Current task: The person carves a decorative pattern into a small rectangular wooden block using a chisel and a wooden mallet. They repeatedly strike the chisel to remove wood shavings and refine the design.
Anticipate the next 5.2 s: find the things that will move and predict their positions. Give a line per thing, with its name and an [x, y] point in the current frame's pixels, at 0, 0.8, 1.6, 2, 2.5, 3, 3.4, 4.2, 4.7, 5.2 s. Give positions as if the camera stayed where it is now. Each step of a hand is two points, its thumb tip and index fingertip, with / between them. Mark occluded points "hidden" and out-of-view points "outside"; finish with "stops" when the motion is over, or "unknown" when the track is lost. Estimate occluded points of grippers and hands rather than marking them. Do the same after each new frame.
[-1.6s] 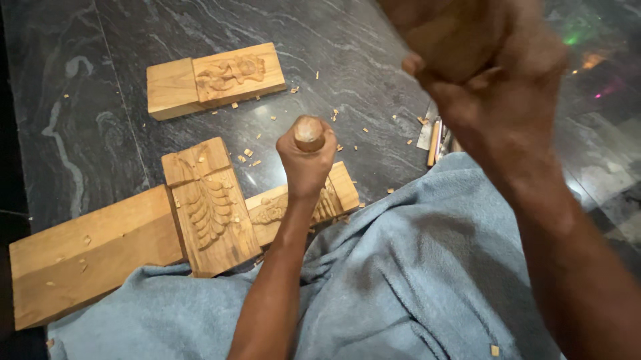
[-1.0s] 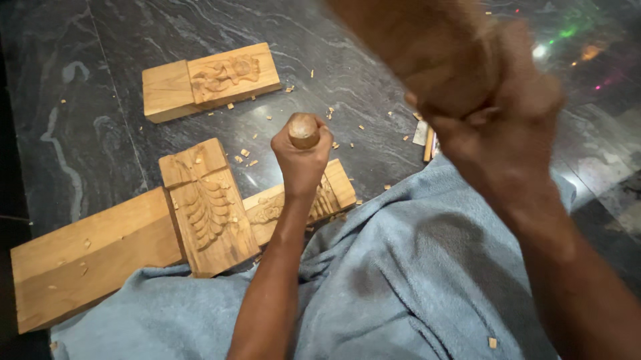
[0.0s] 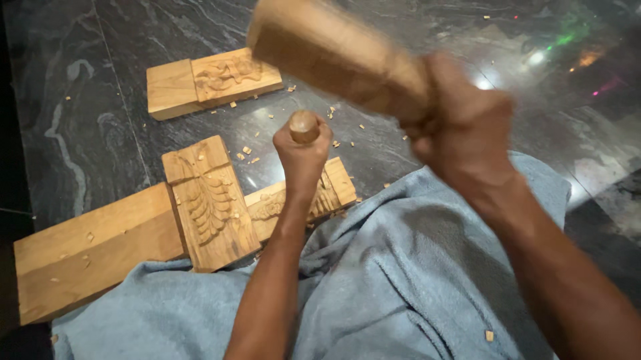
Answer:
wooden-handled chisel: [303, 132] [307, 138] [304, 145] [303, 148] [320, 149] [325, 156] [310, 154] [323, 169] [285, 159] [393, 129]
wooden mallet: [351, 65] [434, 37] [336, 141] [487, 50] [355, 94] [386, 60] [480, 55] [585, 60] [451, 65] [525, 63]
left hand: [325, 125]/[323, 126] [329, 130]/[326, 130] [347, 149]/[338, 145] [324, 136]/[322, 136] [340, 141]/[336, 143] [348, 148]/[342, 146] [332, 144]/[329, 143] [345, 158]/[343, 157] [297, 136]/[292, 127] [425, 126]/[409, 91]
right hand: [411, 101]/[424, 86] [427, 85]/[466, 53] [402, 142]/[400, 126] [443, 103]/[503, 83] [404, 127]/[422, 117] [418, 122]/[435, 92] [453, 114]/[505, 87] [488, 114]/[533, 84] [421, 128]/[452, 104] [453, 124]/[479, 118]

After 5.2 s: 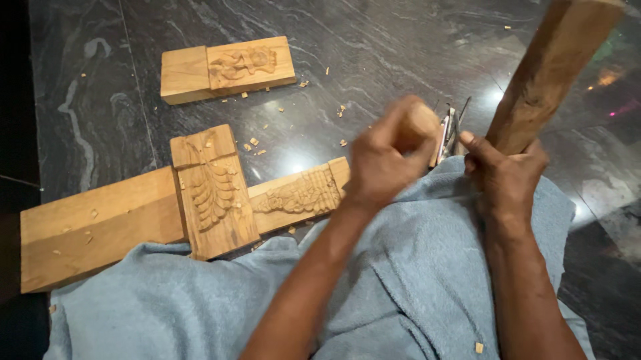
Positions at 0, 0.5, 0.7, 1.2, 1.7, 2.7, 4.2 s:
wooden-handled chisel: [406, 135] [406, 194] [404, 193] [399, 186] [400, 186] [402, 183] [410, 180]
wooden mallet: [546, 80] [542, 87] [540, 86] [567, 149] [516, 166] [582, 173] [533, 168]
left hand: [438, 135]/[425, 98] [439, 182]/[428, 179] [441, 181]/[423, 178] [434, 180]/[419, 174] [430, 171]/[419, 172] [431, 169]/[421, 173] [445, 171]/[435, 152]
right hand: [466, 135]/[493, 131] [470, 133]/[497, 132] [468, 133]/[494, 133] [503, 162]/[528, 164] [471, 223]/[519, 185] [503, 221]/[548, 198] [478, 211]/[523, 188]

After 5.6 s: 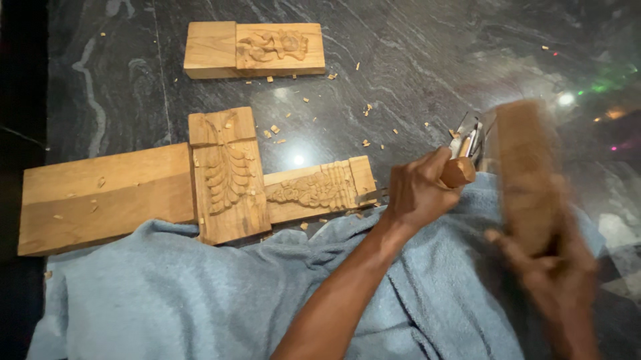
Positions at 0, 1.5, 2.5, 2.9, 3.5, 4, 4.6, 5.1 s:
wooden-handled chisel: [426, 181] [431, 191] [424, 175] [422, 176] [420, 173] [413, 170] [424, 176] [417, 170]
wooden mallet: [529, 182] [578, 177] [603, 180] [495, 170] [494, 168] [564, 156] [573, 161] [569, 162]
left hand: [461, 175]/[447, 168] [458, 182]/[458, 176] [454, 167]/[443, 159] [448, 165]/[445, 149] [444, 161]/[436, 153] [443, 159]/[429, 160] [453, 165]/[444, 165] [455, 147]/[441, 161]
right hand: [501, 233]/[553, 200] [514, 221]/[584, 189] [518, 219]/[573, 178] [501, 221]/[538, 168] [489, 219]/[534, 171] [501, 210]/[558, 178] [508, 211]/[567, 179] [505, 211]/[571, 169]

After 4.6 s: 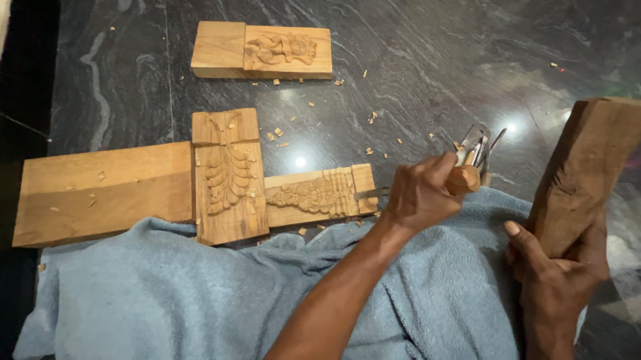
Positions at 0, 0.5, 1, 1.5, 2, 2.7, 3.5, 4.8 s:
wooden-handled chisel: [429, 185] [421, 179] [420, 181] [416, 176] [404, 175] [428, 184] [434, 182] [458, 176]
wooden mallet: [581, 180] [578, 181] [496, 174] [606, 154] [518, 171] [565, 167] [570, 167] [600, 180]
left hand: [459, 175]/[449, 175] [462, 157]/[446, 170] [460, 170]/[445, 165] [449, 164]/[439, 159] [434, 163]/[421, 156] [453, 171]/[448, 173] [467, 172]/[457, 170] [484, 165]/[477, 162]
right hand: [511, 226]/[574, 197] [509, 226]/[578, 188] [501, 226]/[546, 188] [516, 207]/[582, 178] [486, 220]/[538, 178] [506, 214]/[552, 183] [508, 215]/[558, 182] [545, 195]/[602, 202]

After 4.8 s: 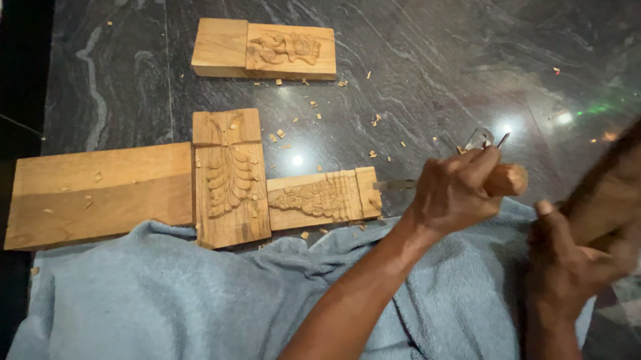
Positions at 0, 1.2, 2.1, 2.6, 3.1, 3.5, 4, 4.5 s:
wooden-handled chisel: [463, 182] [428, 181] [424, 178] [428, 179] [414, 176] [425, 185] [447, 193] [432, 179]
wooden mallet: [606, 190] [593, 168] [572, 161] [527, 173] [490, 176] [565, 168] [572, 167] [574, 168]
left hand: [489, 171]/[482, 169] [464, 170]/[451, 169] [464, 167]/[449, 163] [459, 170]/[446, 163] [446, 160]/[433, 158] [458, 176]/[446, 175] [485, 194]/[462, 195] [474, 176]/[460, 168]
right hand: [550, 203]/[606, 212] [520, 210]/[588, 180] [514, 219]/[574, 193] [494, 218]/[547, 183] [475, 231]/[530, 180] [505, 216]/[549, 185] [509, 213]/[542, 201] [512, 215]/[547, 194]

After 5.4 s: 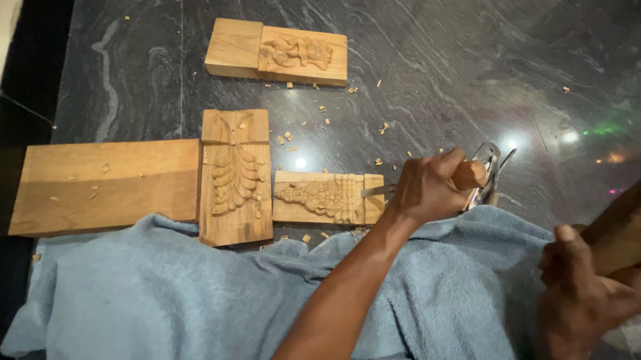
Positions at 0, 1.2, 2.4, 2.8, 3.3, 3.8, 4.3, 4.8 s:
wooden-handled chisel: [435, 181] [409, 181] [426, 174] [425, 171] [411, 170] [429, 171] [425, 166] [423, 162]
wooden mallet: [616, 235] [572, 172] [603, 178] [608, 173] [510, 168] [578, 163] [585, 160] [549, 153]
left hand: [476, 174]/[454, 177] [449, 172]/[435, 167] [467, 163]/[448, 160] [458, 160]/[444, 156] [452, 156]/[437, 150] [467, 163]/[453, 157] [462, 159]/[447, 153] [459, 157]/[446, 145]
right hand: [547, 246]/[562, 247] [512, 216]/[555, 200] [530, 225]/[559, 214] [510, 214]/[560, 187] [490, 214]/[543, 173] [516, 206]/[549, 191] [516, 204]/[552, 195] [488, 203]/[542, 172]

